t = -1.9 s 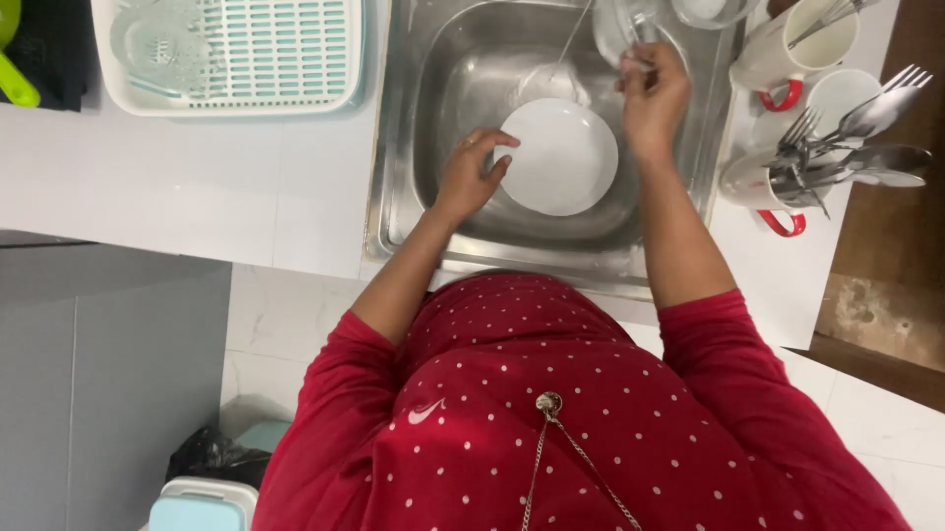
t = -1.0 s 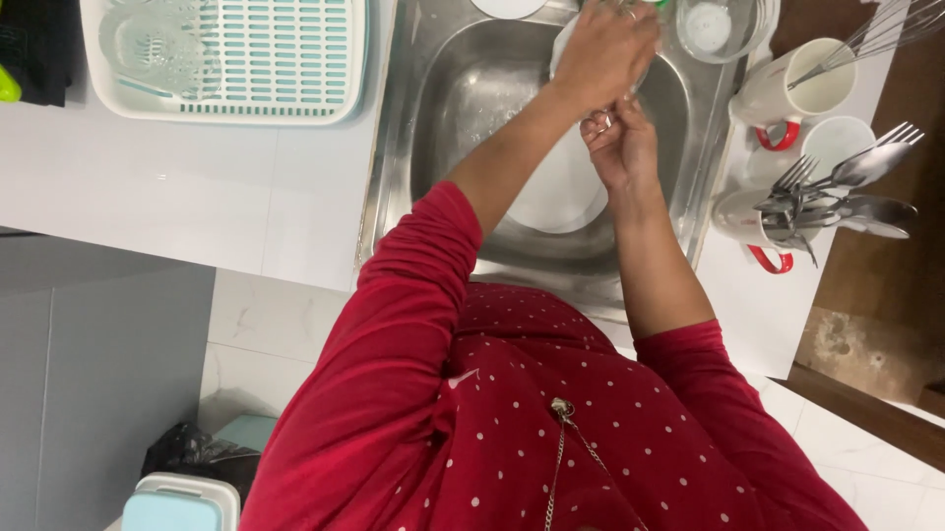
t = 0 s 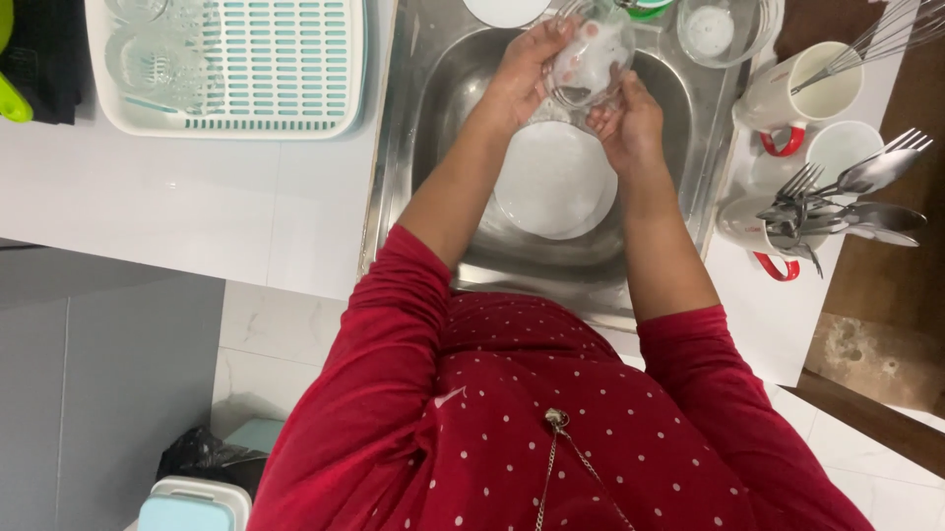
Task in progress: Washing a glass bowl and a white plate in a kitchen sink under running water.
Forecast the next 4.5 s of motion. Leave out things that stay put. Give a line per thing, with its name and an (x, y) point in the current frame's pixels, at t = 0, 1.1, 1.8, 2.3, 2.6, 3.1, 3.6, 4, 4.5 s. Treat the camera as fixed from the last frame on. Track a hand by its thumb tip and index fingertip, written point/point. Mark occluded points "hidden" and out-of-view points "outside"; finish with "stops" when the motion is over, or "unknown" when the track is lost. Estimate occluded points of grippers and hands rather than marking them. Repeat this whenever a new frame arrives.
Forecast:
clear glass bowl: (588, 53) (605, 45) (601, 49) (607, 69) (614, 59) (601, 85) (609, 70) (615, 62) (606, 72)
left hand: (571, 24)/(579, 23) (577, 84)/(598, 87) (626, 104)/(630, 74) (596, 101)/(580, 103) (568, 86)/(562, 97) (592, 41)/(594, 51) (600, 60)/(605, 61) (583, 34)/(589, 38) (560, 47)/(560, 52)
right hand: (627, 70)/(610, 64) (621, 52)/(634, 18) (657, 39)/(634, 22) (660, 50)/(648, 26) (640, 96)/(657, 19) (612, 124)/(616, 72) (599, 89)/(627, 61) (627, 73)/(633, 50) (616, 89)/(617, 66)

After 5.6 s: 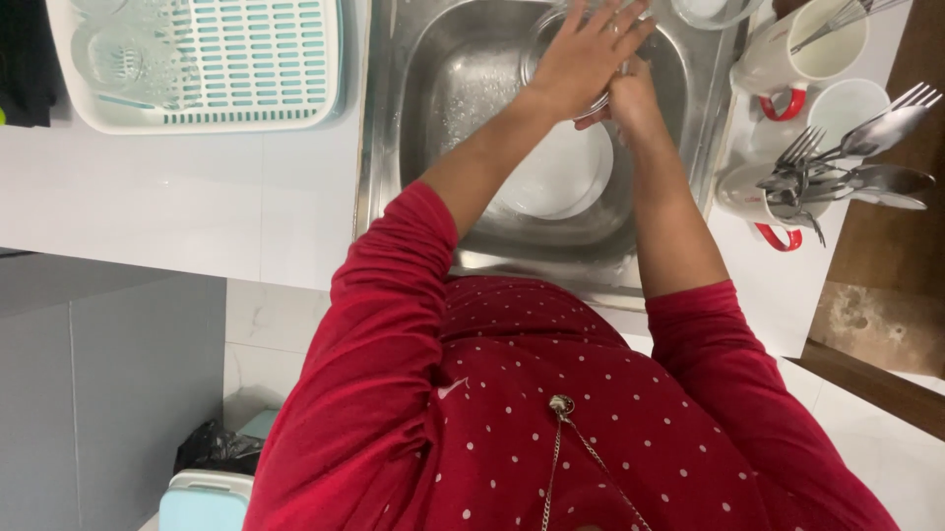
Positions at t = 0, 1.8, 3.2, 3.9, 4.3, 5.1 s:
clear glass bowl: (576, 62) (586, 49) (585, 22) (593, 28) (588, 39) (586, 21)
left hand: (610, 77)/(650, 20) (559, 12)/(577, 5) (550, 4)/(553, 6) outside outside (567, 17)/outside
right hand: (601, 82)/(589, 48) (594, 3)/(590, 3) (583, 20)/outside (586, 50)/(585, 31) (546, 86)/(563, 14) (574, 73)/(551, 54)

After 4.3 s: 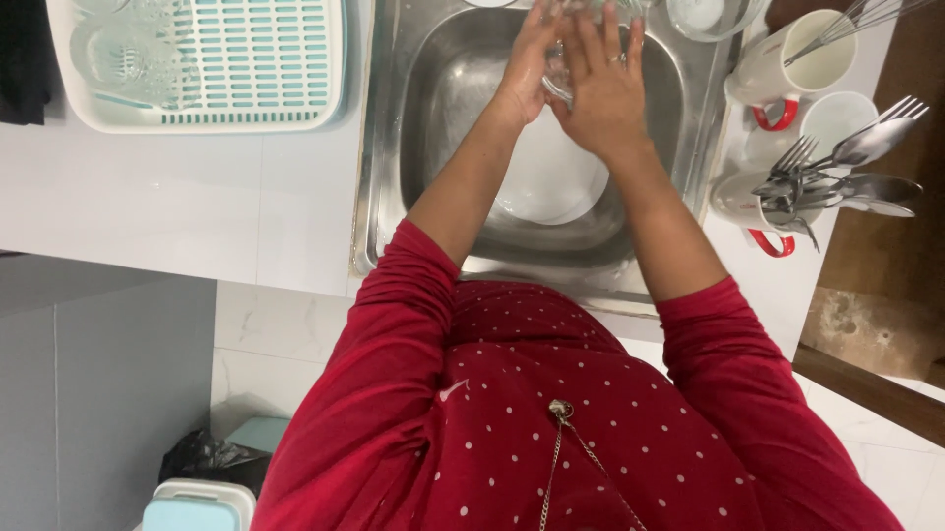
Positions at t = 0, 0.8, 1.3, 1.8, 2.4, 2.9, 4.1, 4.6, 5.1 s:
clear glass bowl: (588, 47) (586, 29) (580, 46) (575, 50) (583, 63) (564, 56) (584, 47) (586, 45) (604, 40)
left hand: (560, 4)/outside (567, 25)/outside (560, 6)/outside (551, 18)/(554, 9) (550, 35)/(575, 23) (511, 16)/(557, 14) (554, 16)/(569, 13) (533, 19)/(555, 16) (594, 12)/outside
right hand: (546, 92)/(564, 22) (574, 80)/(551, 61) (581, 81)/(567, 75) (563, 86)/(570, 80) (557, 119)/(549, 52) (557, 89)/(560, 86) unknown

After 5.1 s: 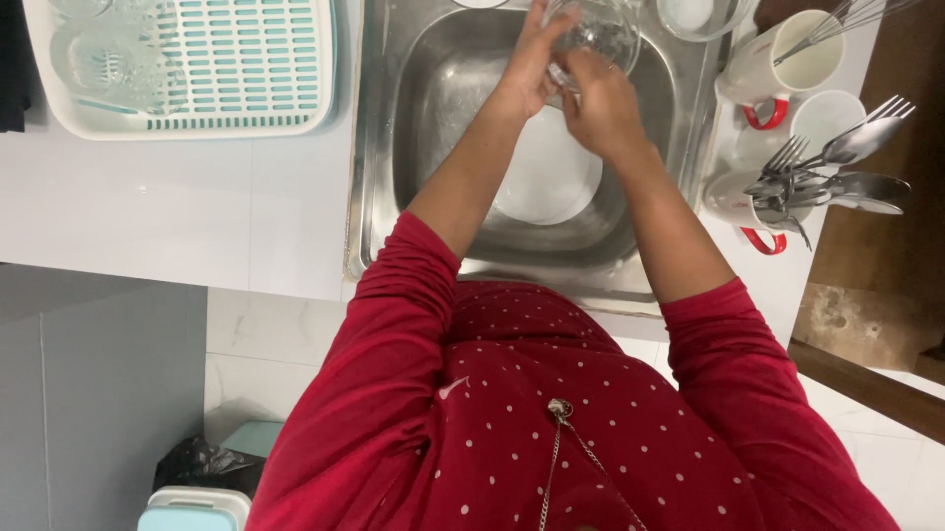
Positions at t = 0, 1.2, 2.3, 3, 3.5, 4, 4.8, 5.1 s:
clear glass bowl: (591, 38) (582, 65) (555, 37) (570, 32) (559, 37) (548, 26) (579, 27) (585, 39)
left hand: (580, 11)/outside (604, 8)/(595, 32) (510, 9)/(530, 42) outside/(572, 9) outside/(559, 1) (493, 10)/(518, 18) outside outside/(592, 5)
right hand: (572, 91)/(560, 59) (591, 64)/(601, 70) outside/(551, 16) (556, 45)/(545, 17) (569, 53)/(561, 54) outside (541, 77)/(551, 18) (531, 67)/(548, 29)

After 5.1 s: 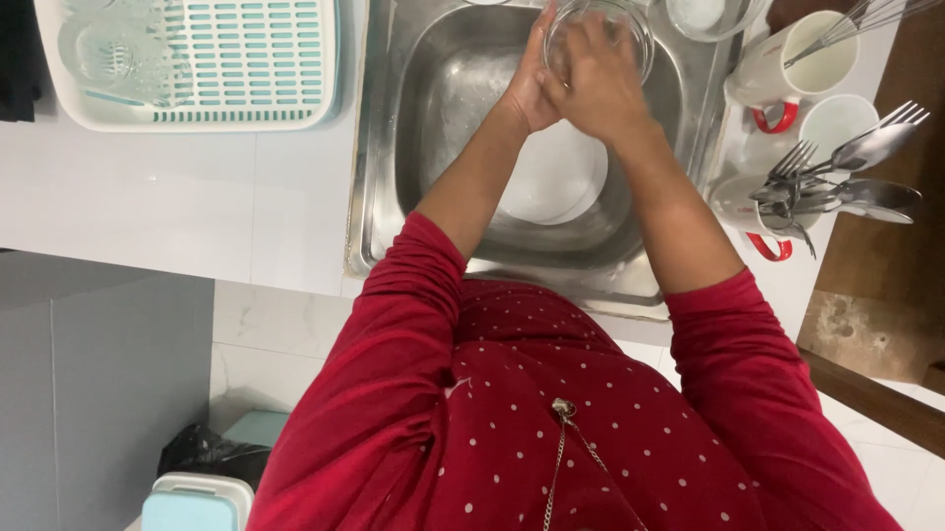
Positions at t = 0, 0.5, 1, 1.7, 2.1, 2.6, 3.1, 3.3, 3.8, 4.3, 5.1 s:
clear glass bowl: (598, 47) (584, 41) (576, 39) (615, 40) (594, 36) (582, 55) (524, 59) (507, 69) (336, 73) (218, 76) (245, 63)
clear glass bowl: (710, 9) (710, 9) (710, 9) (710, 9) (710, 9) (710, 9) (710, 9) (710, 9) (710, 9) (710, 9) (694, 43)
left hand: (551, 2)/(606, 13) (532, 7)/(576, 28) (533, 19)/(545, 34) outside (562, 2)/outside (538, 16)/(557, 36) (507, 37)/(507, 34) (534, 58)/(481, 13) unknown
right hand: (542, 75)/(560, 36) (605, 45)/(603, 41) (576, 15)/(570, 9) (591, 59)/(594, 49) (559, 87)/(543, 34) (629, 33)/(617, 48) (577, 4)/(569, 3) outside/(570, 14) (536, 48)/(522, 54) (599, 141)/(586, 142) (712, 41)/(676, 62)

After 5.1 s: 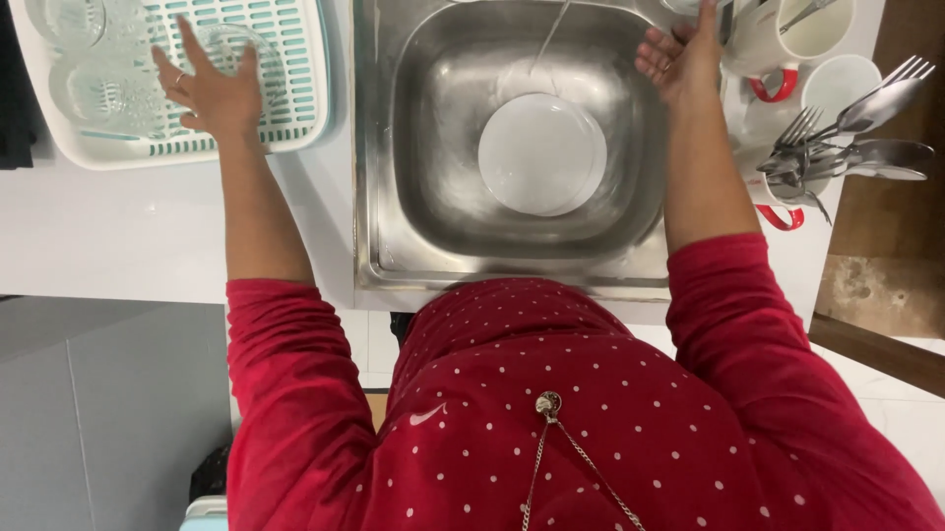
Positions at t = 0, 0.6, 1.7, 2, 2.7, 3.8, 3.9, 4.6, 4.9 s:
clear glass bowl: (236, 74) (216, 76) stops
clear glass bowl: (694, 1) (666, 11) (566, 55) (567, 39) (576, 18) (572, 20) (571, 27) (584, 25) (587, 33)
left hand: (249, 48)/(176, 19) (259, 79)/(173, 13) (539, 37)/(541, 37) (529, 26)/(536, 22) (538, 13)/(544, 6) (523, 26)/(529, 16) (522, 29)/(531, 20) (532, 18)/(545, 16) (540, 12)/(549, 9)
right hand: outside/(674, 26) (664, 40)/(640, 39) (628, 40)/(603, 36) (569, 7)/outside (568, 16)/outside (547, 45)/(539, 1) (581, 22)/outside outside outside

